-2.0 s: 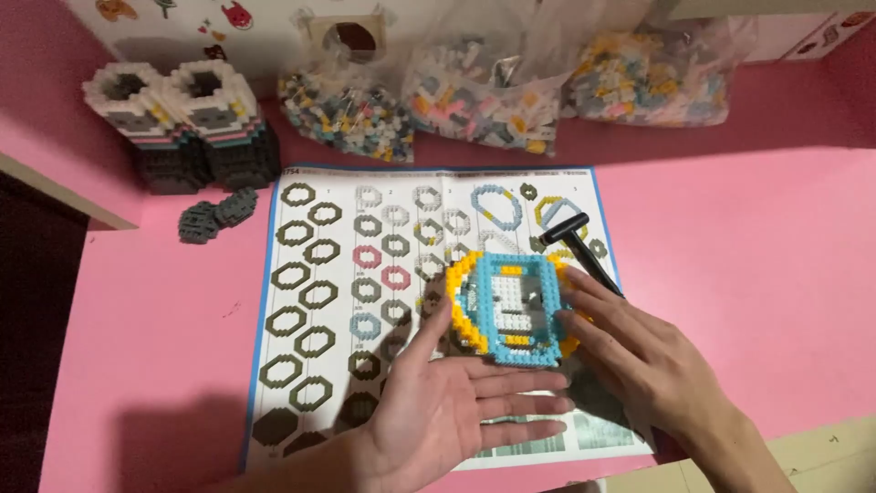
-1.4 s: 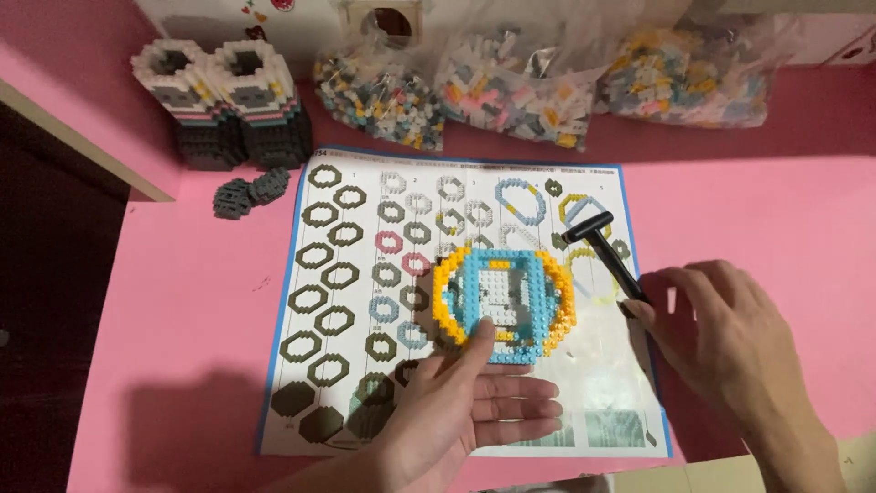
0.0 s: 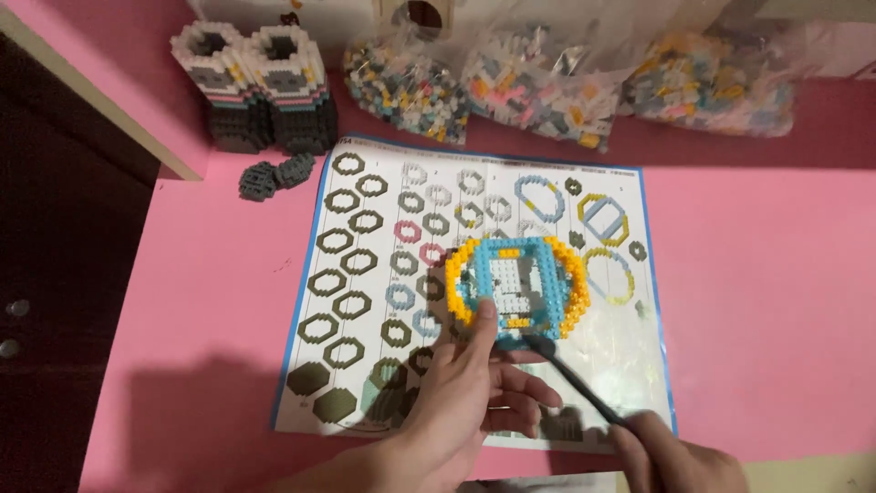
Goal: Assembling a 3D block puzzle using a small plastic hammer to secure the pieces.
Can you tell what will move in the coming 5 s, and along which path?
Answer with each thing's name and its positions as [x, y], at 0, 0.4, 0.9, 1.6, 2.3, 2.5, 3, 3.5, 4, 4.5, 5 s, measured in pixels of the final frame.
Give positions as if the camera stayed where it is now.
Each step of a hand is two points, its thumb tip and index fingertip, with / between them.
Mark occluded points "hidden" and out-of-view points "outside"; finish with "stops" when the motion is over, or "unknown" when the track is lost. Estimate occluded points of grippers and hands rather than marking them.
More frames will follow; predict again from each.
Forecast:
yellow, blue and white block assembly: [516, 292] [513, 290] [514, 289] [496, 299] [473, 311] [467, 318] [467, 309] [469, 310] [469, 312] [473, 310] [476, 303]
small black plastic hammer: [568, 373] [583, 362] [613, 332] [672, 273] [565, 247] [571, 266] [570, 335] [556, 380] [548, 370] [622, 399] [578, 397]
left hand: [487, 300]/[528, 345] [501, 308]/[545, 351] [513, 319]/[546, 359] [464, 280]/[513, 332] [439, 315]/[449, 384] [417, 354]/[470, 417] [459, 348]/[503, 365] [468, 346]/[511, 379] [470, 341]/[508, 364] [472, 345]/[510, 363] [467, 340]/[499, 424]
right hand: [619, 428]/[627, 448] [656, 453]/[650, 457] unknown

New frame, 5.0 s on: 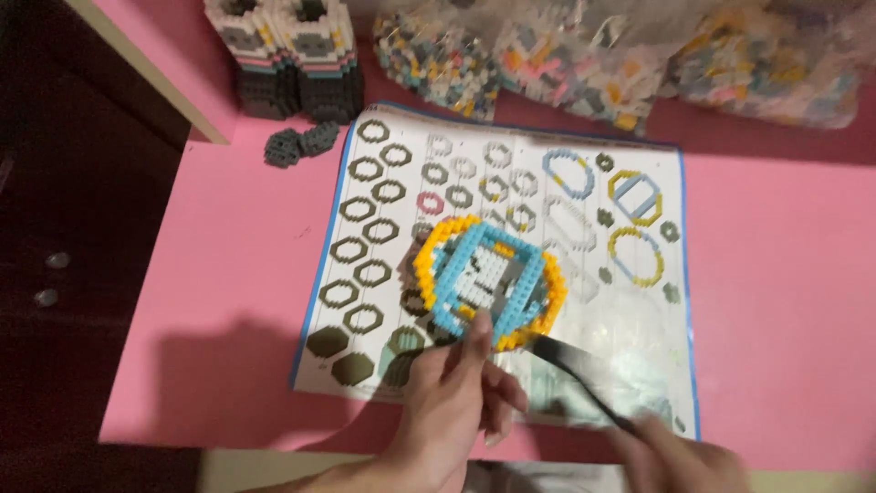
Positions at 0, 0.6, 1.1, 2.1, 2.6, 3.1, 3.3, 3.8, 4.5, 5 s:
yellow, blue and white block assembly: [490, 282] [493, 276] [487, 300] [484, 300] [483, 289] [483, 292] [472, 288] [519, 335] [536, 388] [575, 278]
small black plastic hammer: [586, 382] [667, 334] [588, 381] [577, 389] [743, 423] [667, 341] [656, 335] [650, 292] [635, 223] [636, 225]
left hand: [479, 319]/[507, 402] [465, 271]/[513, 346] [475, 334]/[500, 386] [496, 346]/[532, 377] [498, 335]/[523, 419] [481, 302]/[503, 372] [465, 301]/[483, 365] [471, 323]/[455, 379] [464, 343]/[466, 387] [663, 443]/[491, 213]
right hand: [605, 429]/[616, 451] [704, 398]/[709, 478] [639, 430]/[659, 484] [632, 443]/[640, 469] [651, 427]/[659, 463] [660, 401]/[667, 464] [674, 394]/[674, 463] [680, 353]/[689, 400] [610, 288]/[548, 312] [626, 255]/[577, 243]

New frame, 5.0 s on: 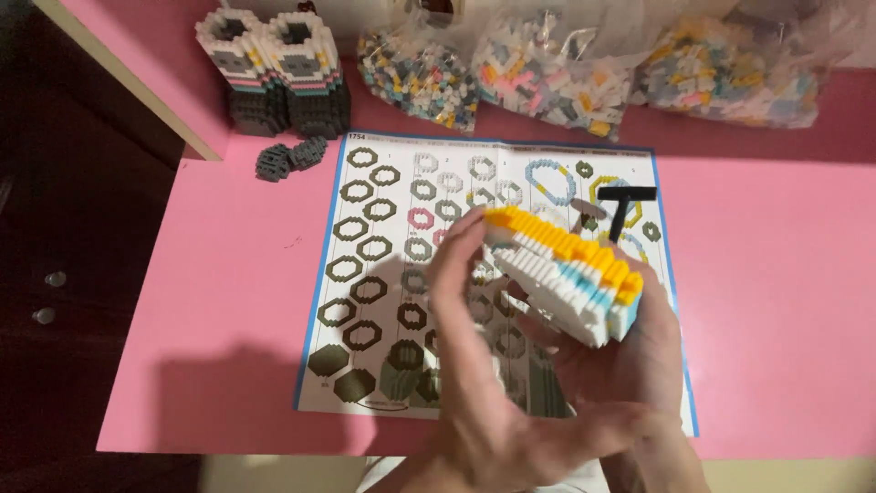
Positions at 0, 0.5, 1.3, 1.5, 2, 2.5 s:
yellow, blue and white block assembly: [564, 274] [527, 288] [523, 319] [522, 323] [530, 311] [529, 319]
small black plastic hammer: [620, 219] [664, 230] [597, 308] [665, 317] [640, 324] [761, 322]
left hand: [648, 420]/[481, 218] [447, 285]/[449, 197] [467, 239]/[513, 229] [469, 239]/[515, 224] [477, 239]/[515, 220] [480, 241]/[523, 227]
right hand: [612, 248]/[565, 239] [577, 271]/[590, 301] [617, 422]/[641, 403] [642, 409]/[647, 411] [620, 440]/[632, 422] [622, 424]/[642, 436]

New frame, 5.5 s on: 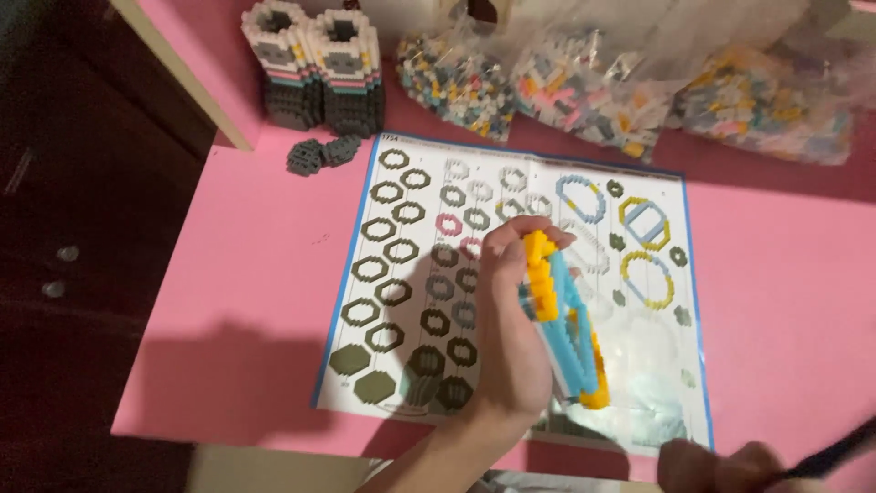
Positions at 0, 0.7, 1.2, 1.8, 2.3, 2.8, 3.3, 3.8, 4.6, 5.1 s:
yellow, blue and white block assembly: [564, 318] [565, 312] [576, 311] [579, 311] [577, 315] [583, 322] [567, 314] [546, 320] [554, 352] [539, 332]
small black plastic hammer: hidden [716, 342] [673, 332] [638, 342] [771, 341] [789, 317] [813, 286] [603, 287] stops
left hand: [515, 245]/[553, 228] [521, 239]/[557, 224] [526, 242]/[564, 230] [531, 239]/[570, 227] [524, 246]/[563, 230] [533, 247]/[574, 225] [503, 248]/[541, 228] [463, 279]/[490, 245] [492, 261]/[533, 254] [505, 318]/[512, 269]

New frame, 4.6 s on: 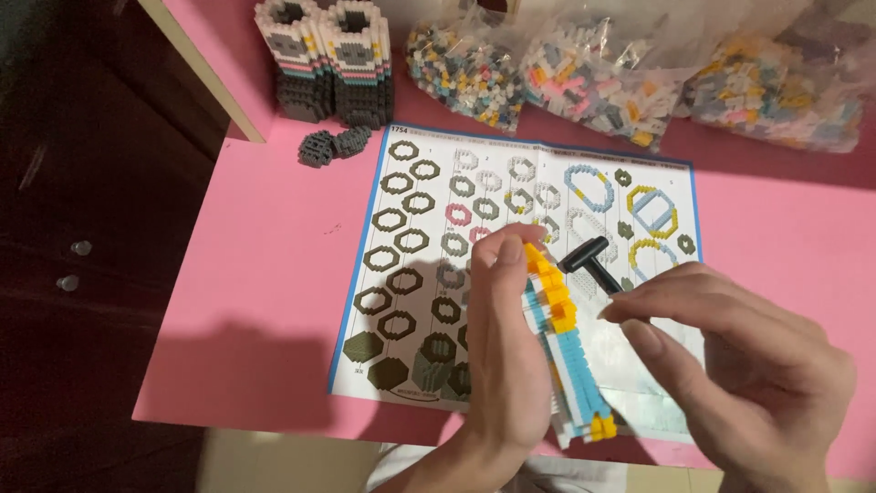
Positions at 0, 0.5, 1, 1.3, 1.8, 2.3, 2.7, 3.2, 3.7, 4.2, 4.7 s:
yellow, blue and white block assembly: [564, 342] [552, 321] [550, 330] [545, 335] [578, 369] [599, 390] [608, 378] [599, 364] [594, 352] [593, 346] [606, 359]
left hand: [503, 254]/[541, 248] [521, 306]/[525, 261] [528, 325]/[524, 268] [540, 348]/[526, 273] [561, 460]/[555, 304] [602, 410]/[598, 356] [604, 399]/[600, 358] [583, 394]/[591, 353] [582, 390]/[589, 336] [603, 408]/[618, 334] [600, 406]/[592, 341]
right hand: [631, 332]/[623, 310] [573, 372]/[590, 341] [574, 388]/[588, 348] [571, 399]/[585, 348] [590, 416]/[627, 356] [635, 435]/[638, 375] [601, 442]/[621, 366] [622, 427]/[618, 364] [609, 412]/[614, 342] [612, 403]/[610, 351] [636, 429]/[645, 360]

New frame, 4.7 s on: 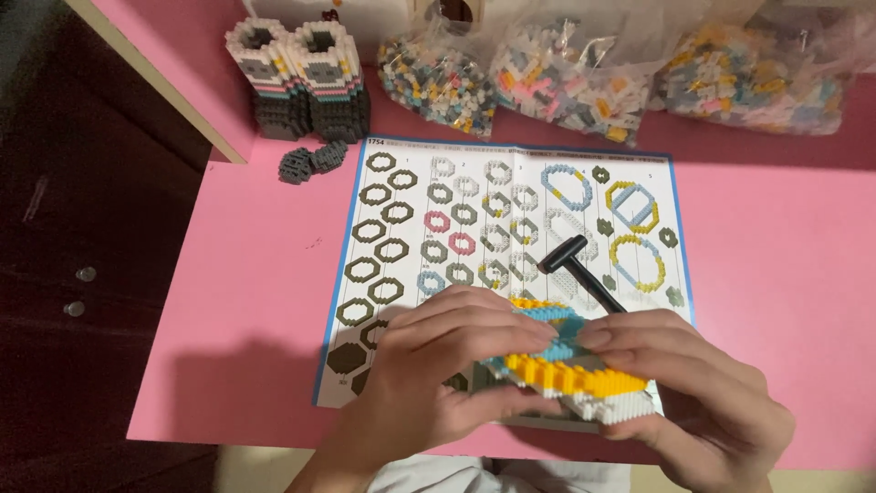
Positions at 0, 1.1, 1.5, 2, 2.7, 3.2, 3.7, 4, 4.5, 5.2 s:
yellow, blue and white block assembly: [568, 362] [565, 369] [565, 348] [567, 333] [517, 274] [498, 284] [508, 288] [525, 303] [552, 314] [553, 328]
left hand: [560, 410]/[544, 345] [542, 406]/[544, 372] [541, 406]/[509, 304] [541, 397]/[503, 251] [530, 353]/[509, 286] [434, 296]/[454, 254] [448, 331]/[461, 269] [464, 352]/[423, 264] [556, 345]/[553, 275] [555, 346]/[555, 290]
right hand: [604, 431]/[612, 360] [598, 434]/[618, 366] [604, 432]/[622, 380] [606, 413]/[611, 390] [564, 332]/[579, 345] [559, 309]/[568, 310] [569, 307]/[564, 323] [591, 328]/[597, 324] [580, 337]/[609, 315] [572, 368]/[581, 314]

